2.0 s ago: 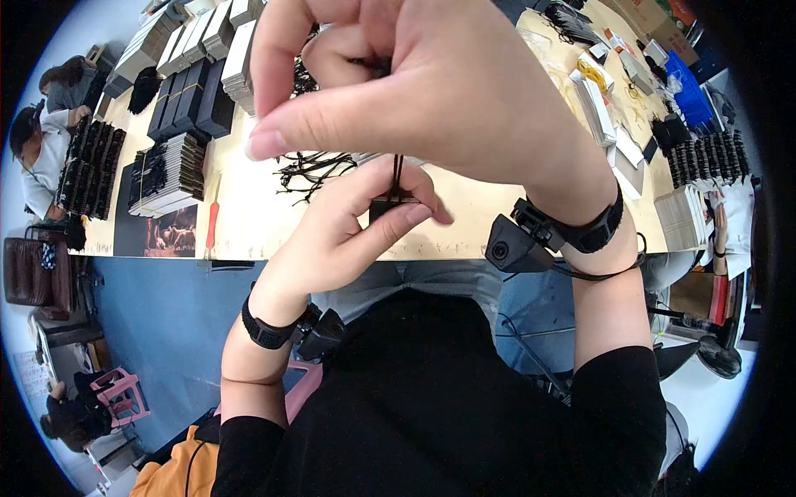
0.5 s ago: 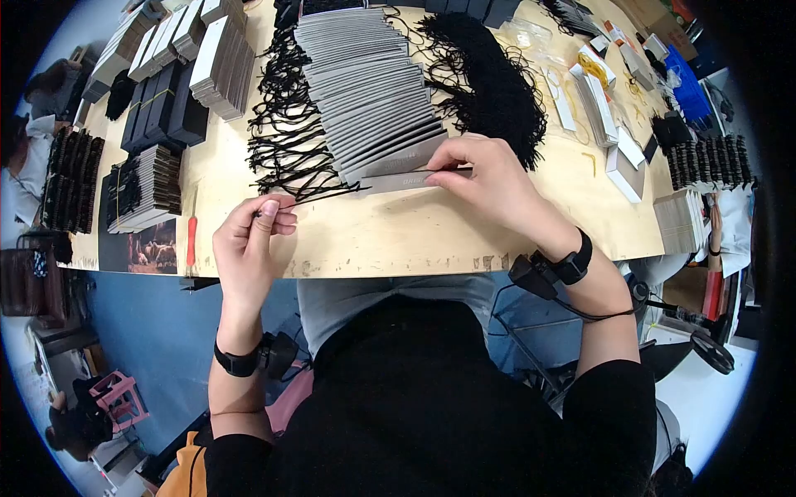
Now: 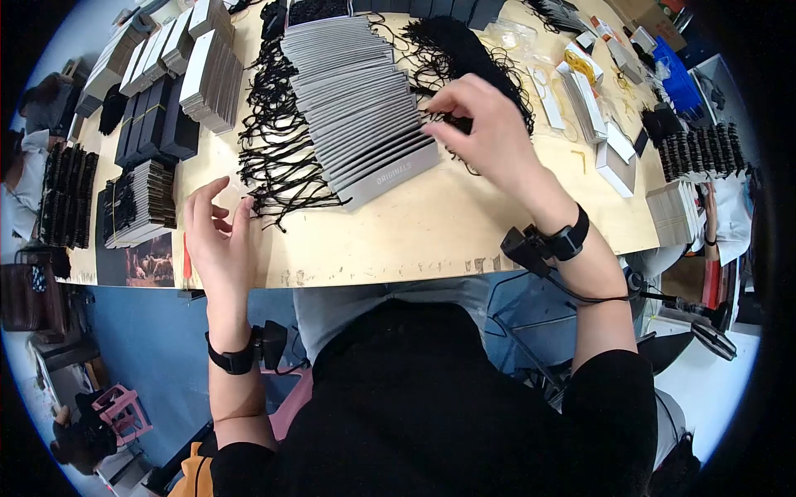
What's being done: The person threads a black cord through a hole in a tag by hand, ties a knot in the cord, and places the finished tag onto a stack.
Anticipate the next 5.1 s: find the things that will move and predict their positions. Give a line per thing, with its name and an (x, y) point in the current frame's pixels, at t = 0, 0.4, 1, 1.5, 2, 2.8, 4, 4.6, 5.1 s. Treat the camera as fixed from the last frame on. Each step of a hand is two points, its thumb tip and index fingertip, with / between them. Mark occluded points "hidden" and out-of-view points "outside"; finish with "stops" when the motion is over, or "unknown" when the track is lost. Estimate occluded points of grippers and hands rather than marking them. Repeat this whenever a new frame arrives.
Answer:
black cord: hidden hidden outside (297, 238) (215, 235) (214, 236) (301, 249) (284, 238) (287, 240)
left hand: (246, 201)/(230, 183) (260, 230)/(253, 216) (301, 201)/(320, 198) (233, 179)/(263, 172) (155, 197)/(170, 185) (180, 202)/(199, 196) (296, 248)/(312, 255) (315, 229)/(318, 219) (308, 234)/(319, 228)
right hand: (433, 126)/(442, 109) (502, 82)/(503, 80) outside (361, 301)/(347, 294) (281, 91)/(276, 76) outside (339, 221)/(339, 189) (345, 226)/(342, 216) (339, 218)/(342, 200)

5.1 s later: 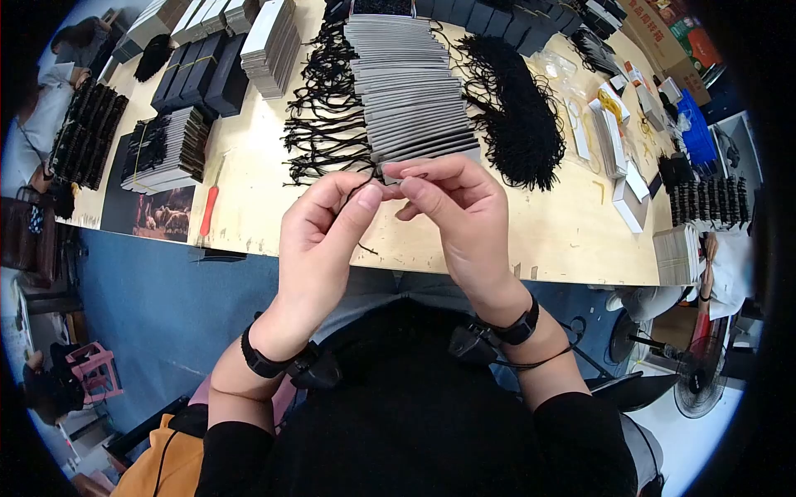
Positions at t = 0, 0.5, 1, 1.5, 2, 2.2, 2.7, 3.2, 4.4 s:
black cord: (348, 199) (400, 204) (395, 197) (355, 209) (356, 224) (357, 227) (377, 248) (390, 207) (400, 184)
small black bead: hidden hidden hidden (394, 196) (399, 214) (400, 221) hidden hidden hidden
left hand: (373, 196)/(381, 194) (390, 217)/(397, 222) (383, 206)/(375, 204) (379, 209)/(375, 195) (382, 220)/(376, 210) (388, 227)/(384, 215) (360, 243)/(368, 231) (361, 223)/(367, 205) (394, 211)/(382, 185)
right hand: (407, 187)/(411, 171) (413, 199)/(440, 178) (405, 205)/(426, 189) (406, 210)/(404, 197) (406, 217)/(400, 199) (413, 231)/(416, 217) (394, 238)/(392, 226) (406, 209)/(388, 211) (406, 189)/(421, 178)

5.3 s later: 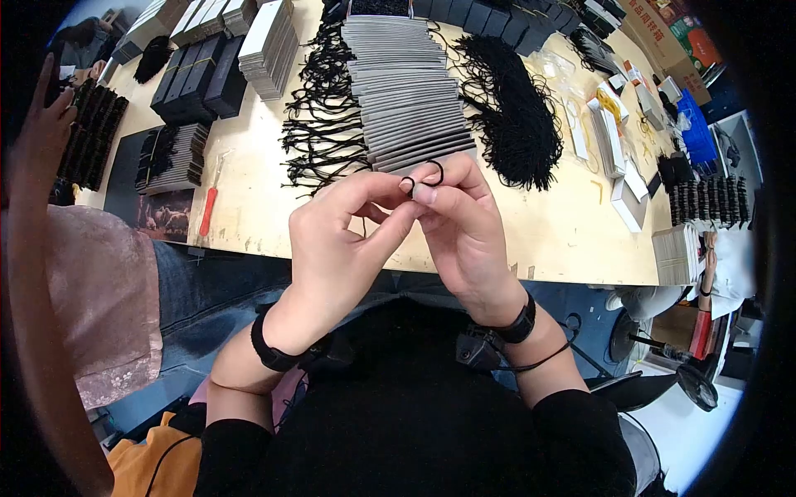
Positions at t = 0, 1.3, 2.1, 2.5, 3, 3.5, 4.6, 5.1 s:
black cord: (420, 180) (439, 208) (389, 223) (399, 183) (439, 175) (388, 220) (394, 198) (397, 198)
small black bead: hidden hidden hidden hidden (278, 211) hidden hidden (395, 188)
left hand: (408, 202)/(405, 190) (391, 198)/(402, 195) (360, 195)/(364, 190) (322, 183)/(329, 179) (272, 216)/(276, 204) (347, 193)/(360, 190) (366, 174)/(373, 172) (382, 199)/(382, 187)
right hand: (426, 195)/(444, 190) (427, 211)/(440, 216) (410, 238)/(429, 227) (478, 175)/(471, 156) (580, 150)/(571, 136) (409, 209)/(408, 189) (417, 207)/(425, 202) (408, 204)/(425, 197)

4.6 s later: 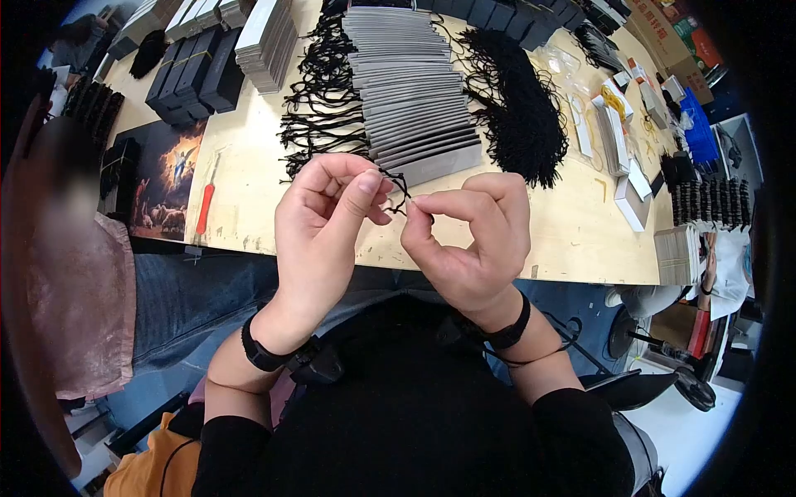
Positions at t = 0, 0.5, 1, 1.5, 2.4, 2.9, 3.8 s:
black cord: (399, 199) (402, 199) (404, 224) (397, 215) (400, 167) (422, 206) (412, 207)
small black bead: hidden (400, 188) (398, 200) (399, 185) (399, 160) hidden hidden
left hand: (370, 173)/(376, 171) (387, 200)/(387, 187) (391, 209)/(396, 184) (379, 193)/(377, 188) (385, 159)/(406, 154) (394, 211)/(384, 202) (396, 236)/(405, 207)
right hand: (422, 208)/(433, 204) (413, 205)/(432, 198) (427, 201)/(437, 193) (402, 212)/(404, 179) (411, 172)/(409, 161) (466, 185)/(460, 169) (421, 209)/(404, 216)

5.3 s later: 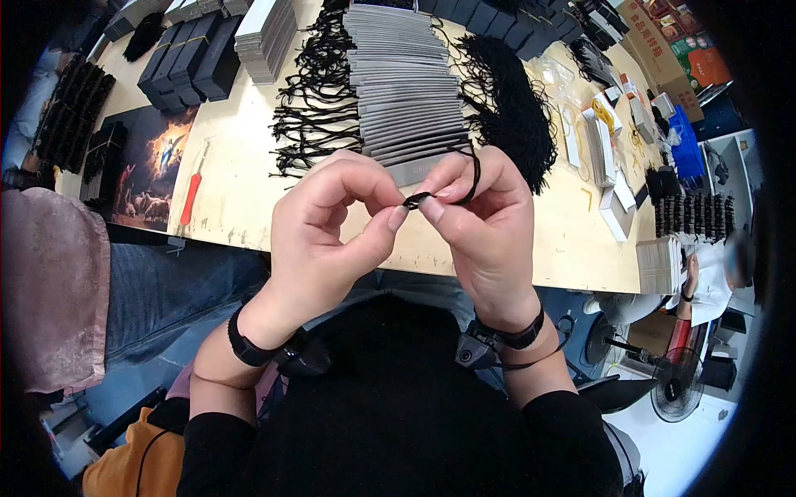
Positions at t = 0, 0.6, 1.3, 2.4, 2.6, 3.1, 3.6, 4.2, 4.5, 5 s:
black cord: (448, 199) (461, 217) (422, 197) (417, 221) (411, 218) (425, 224) (409, 222) (406, 232) (395, 221) (272, 265)
left hand: (397, 218)/(394, 198) (409, 204)/(400, 182) (389, 184)/(390, 181) (389, 204)/(390, 208) (380, 199)/(379, 207) (372, 210)/(371, 211) (381, 233)/(383, 214) (378, 234)/(379, 228) (322, 232)/(318, 229) (290, 291)/(324, 252)
right hand: (424, 209)/(462, 202) (427, 212)/(448, 207) (439, 209)/(453, 208) (401, 230)/(416, 194) (412, 228)/(424, 206) (409, 228)/(412, 220) (427, 220)/(425, 207) (436, 234)/(439, 229) (464, 220)/(474, 217) (295, 286)/(306, 261)

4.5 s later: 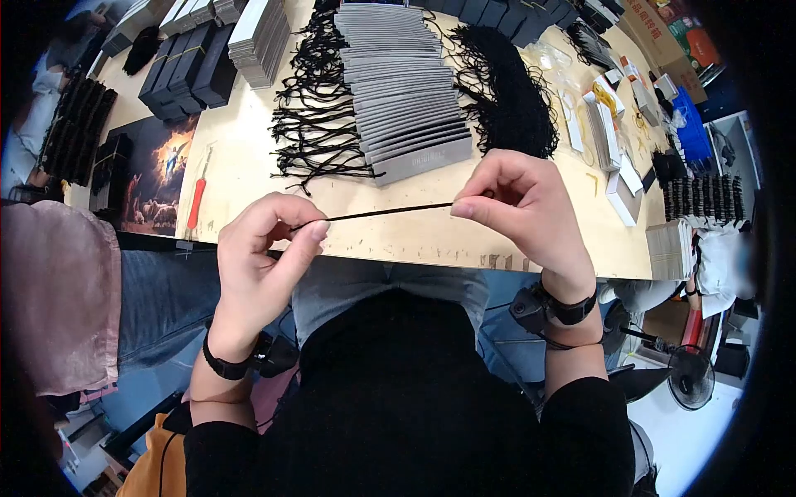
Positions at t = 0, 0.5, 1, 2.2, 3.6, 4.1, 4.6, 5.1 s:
black cord: (388, 211) (272, 260) (196, 295) (181, 277) (191, 261) stops
grey paper tag: (249, 21) (249, 21) (245, 17) (190, 261) (193, 258) (192, 254) (193, 259) (193, 269)
left hand: (318, 226)/(313, 223) (284, 282)/(317, 244) (194, 301)/(216, 302) (174, 279)/(179, 276) (192, 269)/(186, 256) (193, 266)/(186, 251) (189, 269)/(186, 257) (189, 270)/(187, 259)
right hand: (458, 207)/(468, 203) (289, 277)/(297, 252) (238, 15)/(263, 23) (203, 269)/(217, 273) (213, 295)/(207, 257) (213, 284)/(206, 249) (211, 308)/(208, 253) (208, 308)/(203, 262)

